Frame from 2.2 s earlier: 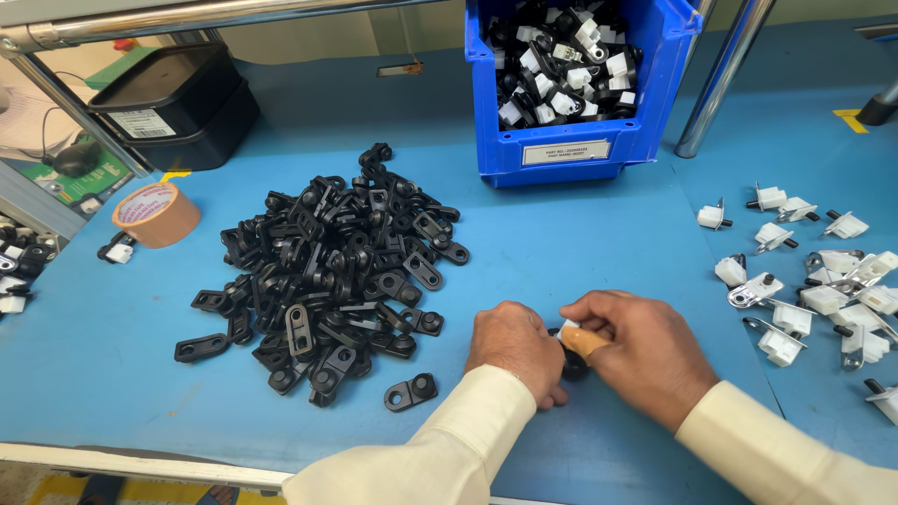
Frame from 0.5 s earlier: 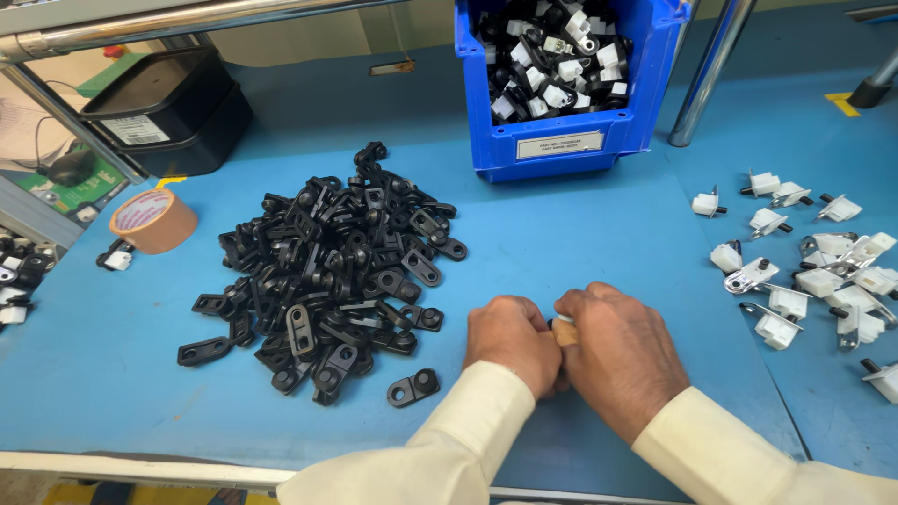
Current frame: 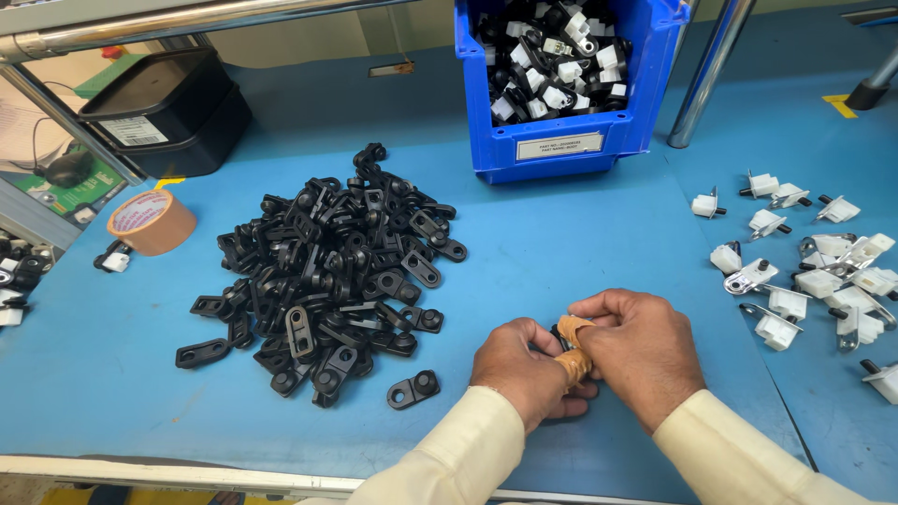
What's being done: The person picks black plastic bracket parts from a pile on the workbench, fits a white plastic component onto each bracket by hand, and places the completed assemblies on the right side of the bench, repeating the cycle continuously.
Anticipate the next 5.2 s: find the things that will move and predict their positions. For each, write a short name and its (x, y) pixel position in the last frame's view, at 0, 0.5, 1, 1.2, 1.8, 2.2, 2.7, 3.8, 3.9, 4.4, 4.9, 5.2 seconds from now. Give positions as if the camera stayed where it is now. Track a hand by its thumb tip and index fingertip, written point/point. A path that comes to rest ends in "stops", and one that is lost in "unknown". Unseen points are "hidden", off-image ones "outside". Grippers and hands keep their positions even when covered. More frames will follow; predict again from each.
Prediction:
black plastic bracket: (561, 337) (555, 334) (562, 335) (556, 333) (563, 335) (559, 350) (577, 310) (575, 310) (577, 309) (576, 315) (583, 327) (575, 342)
white component with metal tab: (568, 330) (553, 337) (561, 338) (555, 336) (553, 333) (564, 353) (577, 313) (576, 310) (577, 309) (577, 315) (586, 327) (581, 342)
left hand: (588, 353)/(562, 354) (564, 363)/(536, 319) (577, 362)/(558, 321) (574, 359)/(554, 320) (556, 358)/(546, 319) (554, 364)/(552, 341) (565, 321)/(578, 328) (569, 332)/(580, 328) (564, 342)/(577, 332) (560, 350)/(577, 337) (578, 348)/(573, 342) (572, 356)/(568, 348)
right hand: (576, 326)/(576, 317) (577, 319)/(574, 341) (593, 327)/(571, 326) (592, 336)/(580, 320) (598, 330)/(581, 335) (593, 348)/(578, 346) (599, 316)/(589, 321) (613, 313)/(596, 334) (603, 319)/(594, 333) (609, 308)/(589, 331) (630, 327)/(605, 322) (596, 320)/(588, 328)

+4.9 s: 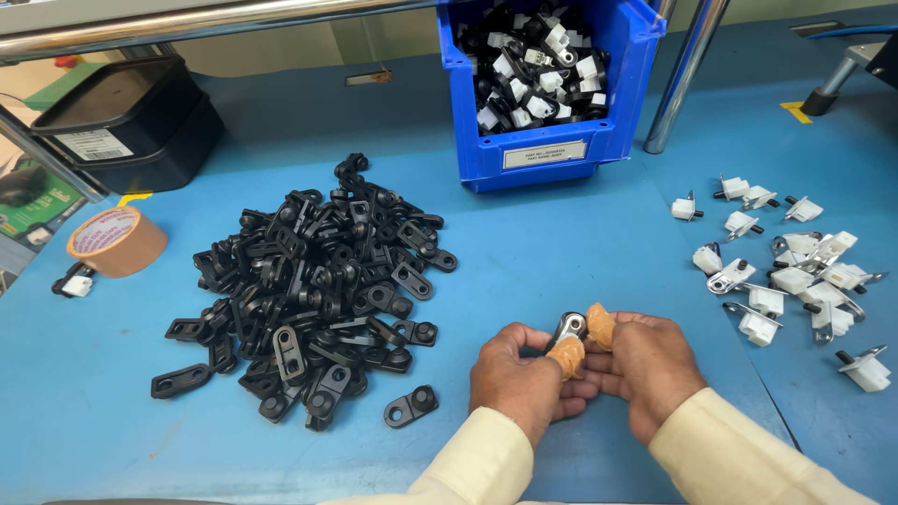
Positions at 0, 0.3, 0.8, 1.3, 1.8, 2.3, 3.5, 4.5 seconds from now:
left hand: (563, 353)/(558, 346) (558, 361)/(553, 353) (569, 363)/(559, 357) (572, 369)/(563, 361) (560, 358)/(556, 356) (535, 356)/(548, 348) (536, 387)/(530, 373) (437, 407)/(414, 365)
right hand: (612, 329)/(588, 325) (579, 324)/(572, 332) (579, 318)/(568, 323) (590, 302)/(574, 318) (606, 363)/(579, 323) (583, 353)/(570, 317) (579, 184)/(573, 172) (665, 211)/(673, 178)

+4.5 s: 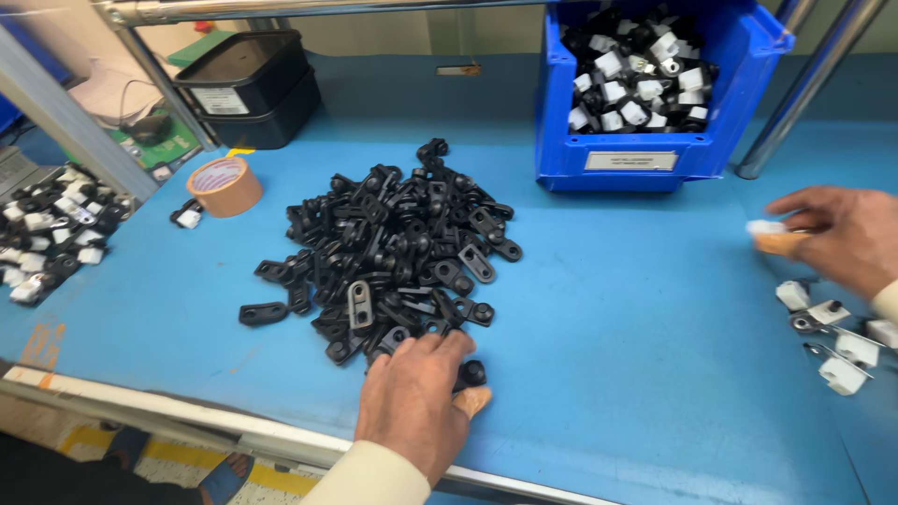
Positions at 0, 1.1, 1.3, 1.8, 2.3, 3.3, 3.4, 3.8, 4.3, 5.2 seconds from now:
black plastic bracket: (467, 375) (630, 371) (627, 383) (616, 368) (607, 379) (616, 391) (615, 389) (607, 387) (605, 362) (597, 360)
white component with metal tab: (765, 229) (656, 343) (643, 352) (634, 361) (631, 371) (622, 357) (620, 356) (624, 352) (625, 363) (601, 356)
left hand: (487, 391)/(470, 348) (614, 352)/(606, 334) (608, 371)/(592, 355) (596, 379)/(583, 386) (593, 366)/(591, 390) (588, 378)/(594, 391) (585, 373)/(593, 383) (580, 374)/(602, 369) (608, 380)/(588, 360) (604, 384)/(596, 343)
right hand: (754, 243)/(769, 210) (653, 360)/(649, 334) (634, 365)/(642, 344) (638, 398)/(637, 346) (643, 401)/(631, 361) (627, 369)/(611, 350) (629, 372)/(607, 346) (624, 371)/(618, 334) (636, 354)/(621, 350) (619, 358)/(620, 375)

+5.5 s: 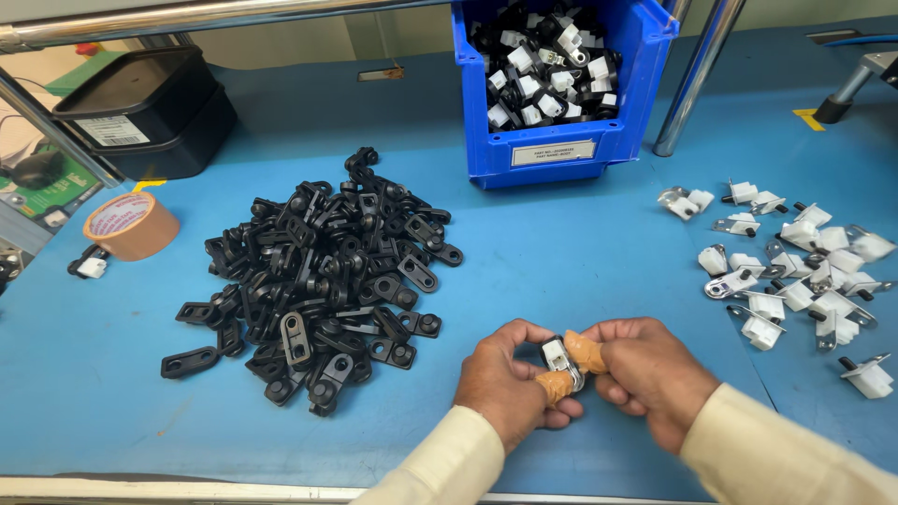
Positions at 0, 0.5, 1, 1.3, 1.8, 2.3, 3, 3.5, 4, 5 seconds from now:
black plastic bracket: (560, 358) (550, 346) (553, 340) (548, 349) (569, 310) (561, 316) (557, 327) (578, 339) (602, 336) (578, 342)
white component with metal tab: (557, 356) (546, 346) (543, 337) (550, 349) (569, 313) (562, 315) (560, 331) (582, 342) (602, 336) (585, 334)
left hand: (559, 383)/(556, 342) (558, 368)/(539, 336) (562, 356)/(535, 334) (540, 370)/(535, 338) (554, 327)/(564, 331) (544, 340)/(556, 333) (565, 350)/(553, 344) (572, 358)/(568, 347) (588, 355)/(587, 350) (571, 367)/(564, 334)
right hand: (590, 352)/(576, 356) (582, 385)/(578, 359) (590, 334)/(574, 354) (584, 342)/(571, 343) (593, 318)/(587, 328) (590, 312)/(573, 328) (596, 326)/(572, 317) (595, 321)/(585, 322) (634, 358)/(611, 316) (604, 320)/(597, 325)

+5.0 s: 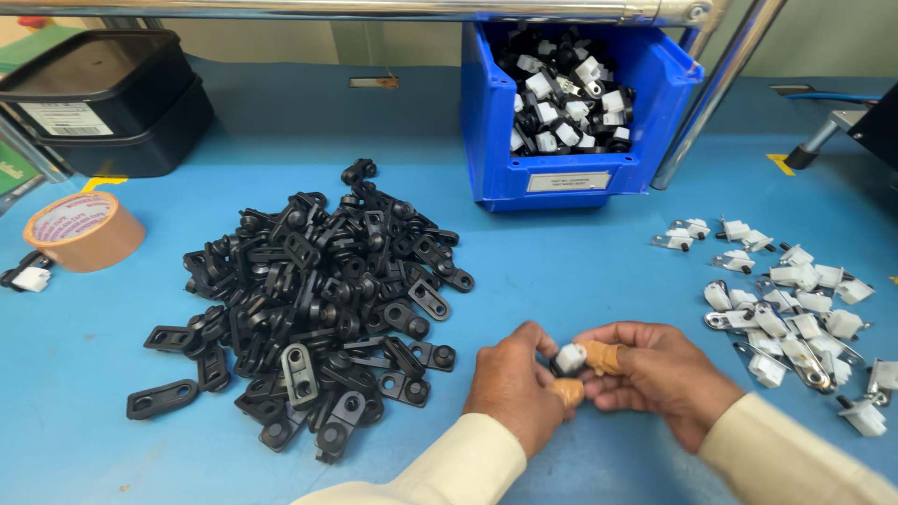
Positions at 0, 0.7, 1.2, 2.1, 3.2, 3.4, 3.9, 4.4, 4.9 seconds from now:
black plastic bracket: (434, 356) (434, 356) (434, 356) (529, 352) (545, 375) (574, 373) (582, 379) (573, 369) (559, 371)
white component with metal tab: (676, 240) (676, 240) (673, 234) (644, 331) (621, 331) (629, 336) (609, 360) (609, 361) (596, 370)
left hand: (559, 393)/(552, 359) (525, 419)/(524, 399) (362, 384)/(362, 361) (510, 331)/(522, 323) (529, 361)/(514, 350) (559, 360)/(534, 351) (561, 376)/(536, 385) (546, 370)/(537, 385) (533, 353)/(539, 367)
right hand: (589, 344)/(580, 348) (686, 327)/(670, 307) (689, 238)/(667, 209) (625, 338)/(611, 306) (610, 343)/(615, 311) (609, 350)/(610, 326) (578, 367)/(587, 344) (582, 375)/(585, 346) (579, 383)/(563, 348)

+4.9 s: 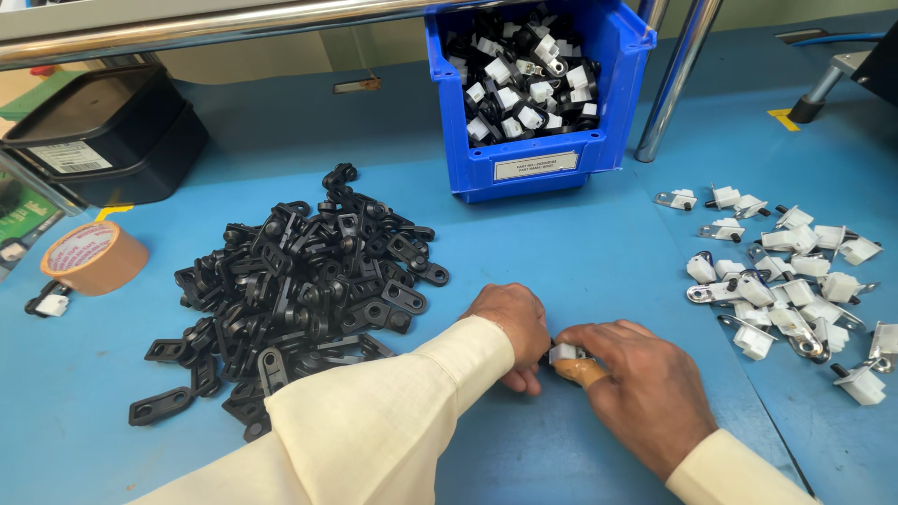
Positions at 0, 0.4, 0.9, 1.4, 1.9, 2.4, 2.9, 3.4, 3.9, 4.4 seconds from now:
white component with metal tab: (564, 353) (567, 336) (557, 333) (554, 337) (556, 345) (559, 341) (547, 350) (547, 359) stops
left hand: (534, 339)/(541, 353) (539, 367)/(540, 365) (536, 360)/(538, 371) (521, 356)/(539, 362) (540, 366)/(536, 358) (556, 368)/(545, 338) (551, 374)/(542, 334) (562, 377)/(549, 346) (563, 374)/(553, 337) (557, 382)/(549, 350)
right hand: (581, 367)/(563, 332) (574, 352)/(564, 317) (569, 337)/(554, 325) (565, 351)/(551, 320) (568, 341)/(556, 324) (562, 337)/(558, 324) (566, 342)/(567, 358) (594, 363)/(572, 344) (590, 369)/(582, 368) (590, 361)/(578, 359)

